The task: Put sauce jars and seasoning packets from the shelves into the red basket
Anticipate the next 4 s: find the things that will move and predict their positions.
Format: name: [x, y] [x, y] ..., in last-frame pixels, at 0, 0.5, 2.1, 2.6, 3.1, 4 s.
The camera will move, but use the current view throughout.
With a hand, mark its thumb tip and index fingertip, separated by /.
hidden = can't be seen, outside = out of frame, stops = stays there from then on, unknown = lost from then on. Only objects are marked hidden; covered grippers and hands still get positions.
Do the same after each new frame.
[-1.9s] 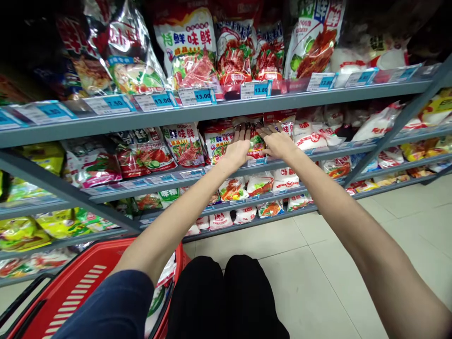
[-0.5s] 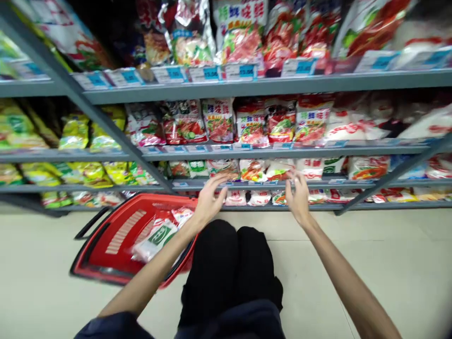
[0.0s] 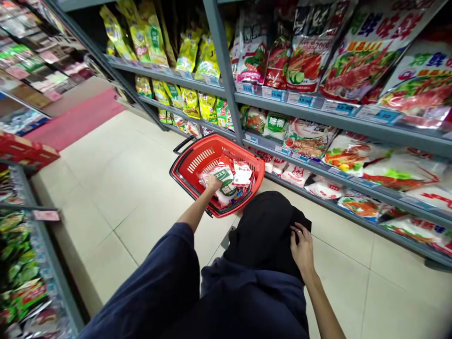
red shopping basket: [218, 174] [218, 174] [208, 183] hidden hidden [200, 186]
green and white MSG packet: [222, 179] [223, 183] [312, 229] [339, 278] [354, 279] outside
left hand: [228, 181]/[223, 176] [224, 180]/[222, 180] [201, 205]/[193, 212] unknown
right hand: [293, 233]/[288, 227] [302, 231]/[298, 225] [320, 241]/[319, 229] [347, 295]/[342, 281] [364, 300]/[357, 282] outside

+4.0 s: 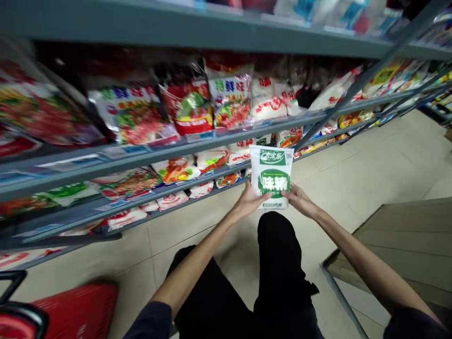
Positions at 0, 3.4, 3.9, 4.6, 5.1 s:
green and white MSG packet: [272, 177] hidden hidden [269, 141] [269, 141]
red and white MSG packet: hidden hidden hidden [178, 253] [189, 245]

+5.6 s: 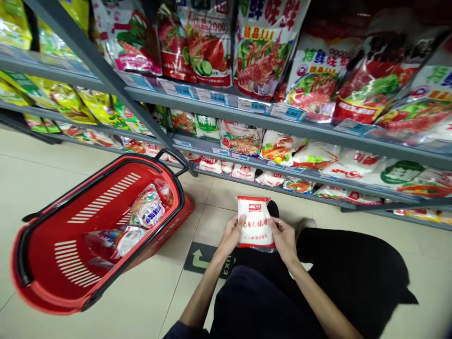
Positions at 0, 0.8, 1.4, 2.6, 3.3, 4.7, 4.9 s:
red and white MSG packet: [255, 223] [262, 224] [309, 245] outside outside hidden hidden
left hand: [246, 214]/[251, 214] [253, 218]/[246, 217] [315, 241]/[293, 222] outside outside unknown
right hand: [270, 218]/[267, 217] [283, 223]/[282, 224] [348, 244]/[340, 236] outside outside unknown

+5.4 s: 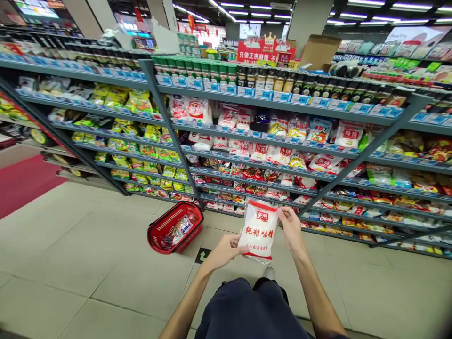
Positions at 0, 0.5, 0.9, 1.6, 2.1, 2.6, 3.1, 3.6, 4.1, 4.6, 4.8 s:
red and white MSG packet: [258, 231] [224, 225] [217, 193] [178, 169] [160, 173] [148, 189] [154, 195] [154, 197] [175, 196] [222, 230] [227, 233]
left hand: [251, 250]/[252, 247] [214, 244]/[220, 241] [209, 208]/[212, 209] [162, 181]/[170, 185] [142, 182]/[155, 185] [137, 187]/[145, 191] [143, 193]/[148, 196] [146, 191]/[147, 194] [156, 202]/[173, 201] [210, 248]/[216, 240] [220, 257]/[222, 247]
right hand: [279, 210]/[280, 209] [246, 198]/[247, 203] [239, 173]/[237, 175] [182, 176]/[190, 175] [159, 180]/[168, 180] [145, 195]/[154, 194] [151, 203]/[160, 203] [152, 206]/[161, 205] [173, 209]/[180, 205] [227, 245]/[227, 240] [236, 252]/[236, 245]

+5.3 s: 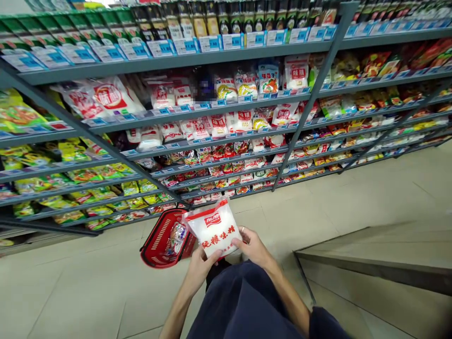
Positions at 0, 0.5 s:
right hand: [232, 241]/[228, 232] [243, 240]/[239, 229]

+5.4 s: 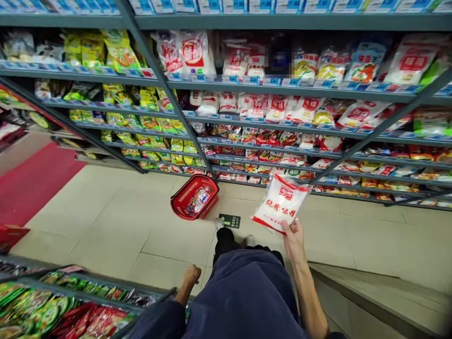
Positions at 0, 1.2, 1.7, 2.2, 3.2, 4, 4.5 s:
red and white MSG packet: [282, 203] [289, 212] [297, 216] [291, 219] [259, 224] [267, 210] [274, 196]
right hand: [283, 221]/[286, 214] [289, 228]/[293, 223] [296, 231]/[300, 227] [293, 235]/[296, 229] [277, 225]/[275, 224] [281, 221]/[281, 223] [290, 203]/[289, 208]

